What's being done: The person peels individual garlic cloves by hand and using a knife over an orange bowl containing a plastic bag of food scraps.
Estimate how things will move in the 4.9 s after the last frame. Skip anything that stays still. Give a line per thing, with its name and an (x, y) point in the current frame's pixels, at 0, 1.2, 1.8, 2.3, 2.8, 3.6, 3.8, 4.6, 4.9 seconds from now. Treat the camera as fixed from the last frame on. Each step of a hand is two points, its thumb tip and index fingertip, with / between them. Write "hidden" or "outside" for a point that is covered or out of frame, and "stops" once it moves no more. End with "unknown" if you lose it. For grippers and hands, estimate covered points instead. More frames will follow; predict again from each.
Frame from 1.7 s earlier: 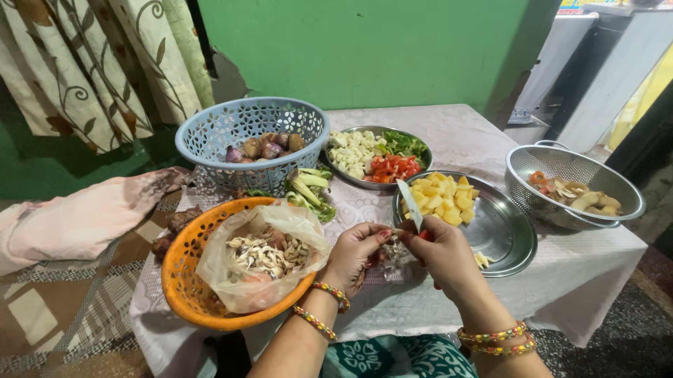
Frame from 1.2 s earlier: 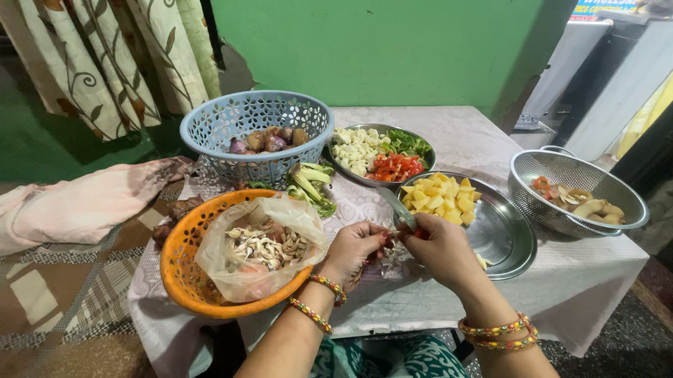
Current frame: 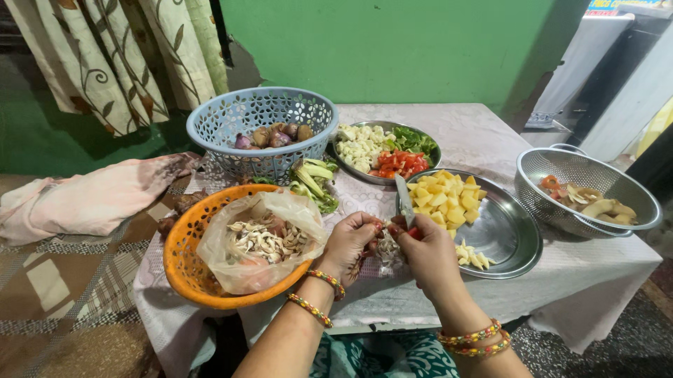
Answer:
red-handled knife: (409, 217) (403, 223) (393, 224) (387, 227) (404, 217) (421, 219) (413, 216) (408, 219) (412, 227)
right hand: (394, 229)/(394, 227) (400, 237)/(403, 230) (398, 240)/(401, 228) (391, 240)/(392, 224) (392, 227)/(404, 239) (405, 227)/(402, 226) (400, 231)/(400, 227) (395, 228)/(389, 230) (411, 220)/(400, 224)

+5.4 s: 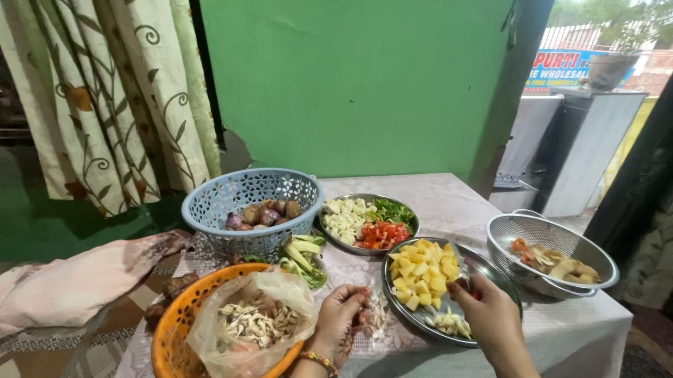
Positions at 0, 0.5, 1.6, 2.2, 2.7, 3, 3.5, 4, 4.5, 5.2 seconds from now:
red-handled knife: (465, 278) (469, 294) (363, 300) (398, 296) (401, 298) (390, 288) (386, 299) (376, 302) (385, 301) (397, 300)
left hand: (364, 292)/(365, 294) (345, 284)/(360, 288) (327, 284)/(363, 282) (371, 306)/(376, 297) (376, 310)/(379, 299) (367, 299)/(372, 300) (363, 305)/(369, 301) (366, 310)/(372, 305) (369, 301)/(371, 301) (371, 301)/(372, 295)
right hand: (451, 286)/(465, 300) (466, 305)/(477, 308) (367, 319)/(365, 300) (382, 297)/(380, 301) (391, 301)/(386, 305) (389, 292)/(381, 306) (376, 310)/(396, 321) (374, 311)/(390, 326) (376, 304)/(372, 318) (394, 301)/(385, 308)

